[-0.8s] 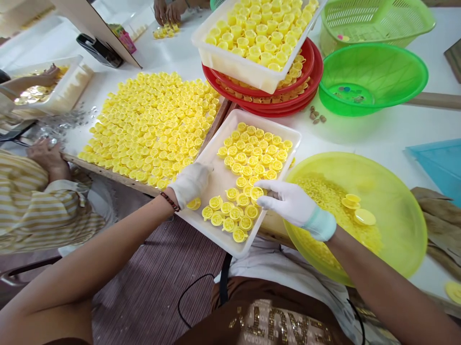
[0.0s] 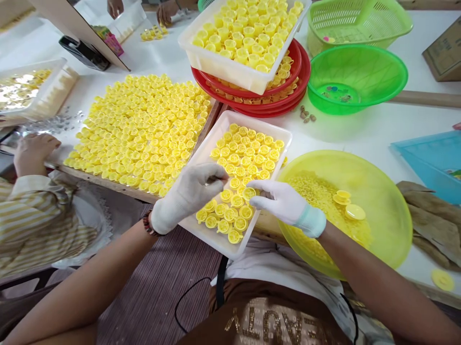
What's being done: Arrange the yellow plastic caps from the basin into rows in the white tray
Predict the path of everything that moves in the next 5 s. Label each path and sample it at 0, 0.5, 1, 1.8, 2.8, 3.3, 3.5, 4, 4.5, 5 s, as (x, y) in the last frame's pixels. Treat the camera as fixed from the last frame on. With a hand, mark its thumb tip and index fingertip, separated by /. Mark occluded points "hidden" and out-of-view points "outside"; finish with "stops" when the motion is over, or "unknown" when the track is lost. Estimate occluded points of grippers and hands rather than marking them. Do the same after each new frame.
yellow plastic cap: (249, 195) (252, 194) (211, 175) (223, 181) (223, 181) (223, 181) (223, 181) (223, 181) hidden hidden
yellow plastic cap: (186, 207) (186, 207) (186, 207) (186, 207) (188, 204) (207, 187) (216, 190) (216, 190) hidden hidden
left hand: (222, 181)/(227, 183) (247, 203)/(252, 189) (215, 181)/(213, 175) (177, 209)/(178, 210) (182, 200)/(185, 204) (200, 185)/(203, 187) (207, 184)/(213, 186) (209, 183)/(215, 173) unknown
right hand: (250, 200)/(244, 187) (254, 201)/(247, 185) (252, 196)/(247, 184) (251, 200)/(245, 189) (251, 202)/(245, 192) (251, 203)/(245, 193) (251, 203)/(244, 193) (251, 203)/(244, 193) (353, 172)/(342, 164) (343, 194)/(338, 198)

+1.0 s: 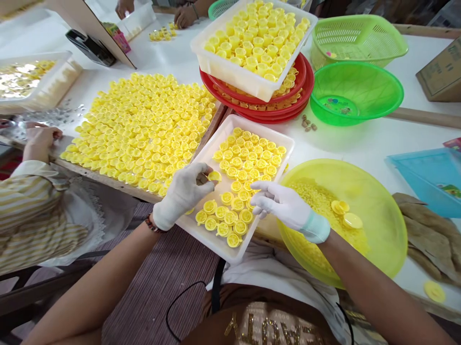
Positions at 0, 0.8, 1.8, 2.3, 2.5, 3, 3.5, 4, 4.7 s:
yellow plastic cap: (215, 176) (226, 183) (226, 183) (226, 183) (226, 183) (226, 183) hidden hidden hidden
yellow plastic cap: (189, 211) (189, 211) (190, 205) (209, 188) (217, 191) (217, 191) hidden hidden hidden
yellow plastic cap: (339, 207) (339, 207) (339, 207) (339, 207) (339, 207) (339, 207) (339, 207) (338, 208) (313, 218)
left hand: (218, 183)/(216, 177) (178, 209)/(178, 210) (183, 201)/(185, 204) (202, 186)/(204, 188) (209, 185)/(215, 188) (211, 184)/(218, 175) unknown
right hand: (255, 200)/(250, 188) (254, 203)/(248, 192) (254, 206)/(248, 195) (253, 206)/(247, 196) (254, 207)/(247, 196) (253, 207)/(246, 196) (354, 181)/(343, 173) (342, 202)/(336, 206) (313, 202)/(307, 195)

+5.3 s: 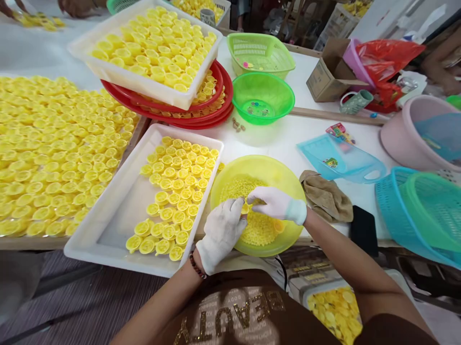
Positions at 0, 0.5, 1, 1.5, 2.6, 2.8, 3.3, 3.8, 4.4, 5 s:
yellow plastic cap: (246, 207) (250, 204) (243, 205) (138, 193) (153, 210) (153, 210) (153, 210) (153, 210) hidden hidden
yellow plastic cap: hidden hidden hidden hidden (239, 208) (234, 207) (240, 209) (224, 206) (138, 206) (144, 202)
yellow plastic cap: (278, 225) (278, 225) (278, 225) (278, 225) (278, 225) (278, 225) (278, 225) (278, 225) (275, 221) (238, 208)
left hand: (241, 214)/(243, 204) (247, 211)/(249, 198) (239, 214)/(243, 201) (138, 199)/(130, 185) (237, 219)/(237, 209) (233, 216)/(235, 205) (239, 217)/(242, 210) (223, 213)/(220, 203) (136, 211)/(138, 202) (237, 217)/(238, 206)
right hand: (253, 209)/(247, 206) (260, 198)/(255, 202) (249, 201)/(247, 208) (259, 196)/(255, 191) (247, 203)/(245, 199) (250, 217)/(248, 214) (248, 211)/(241, 210) (265, 212)/(264, 210) (276, 216)/(279, 222) (246, 199)/(244, 207)

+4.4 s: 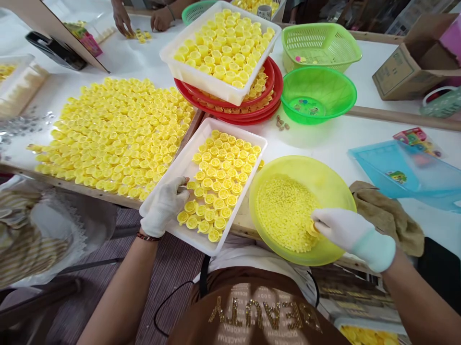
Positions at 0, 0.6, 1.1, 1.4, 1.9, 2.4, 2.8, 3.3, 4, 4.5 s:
yellow plastic cap: (314, 228) (280, 205) (277, 205) (281, 207) (289, 205) (299, 210) (297, 212) (288, 207) stops
left hand: (188, 189)/(190, 183) (277, 214)/(280, 203) (271, 211)/(276, 199) (276, 214)/(282, 199) (281, 213)/(288, 197) (284, 199)/(288, 190) (291, 219)/(299, 203) (280, 212)/(291, 200) (280, 212)/(291, 198) (282, 211)/(288, 204)
right hand: (316, 223)/(318, 230) (287, 198)/(283, 205) (291, 216)/(287, 216) (283, 212)/(278, 209) (291, 216)/(286, 198) (298, 217)/(292, 207) (300, 217)/(292, 209) (298, 223)/(294, 226) (303, 211)/(297, 209) (303, 210)/(296, 207)

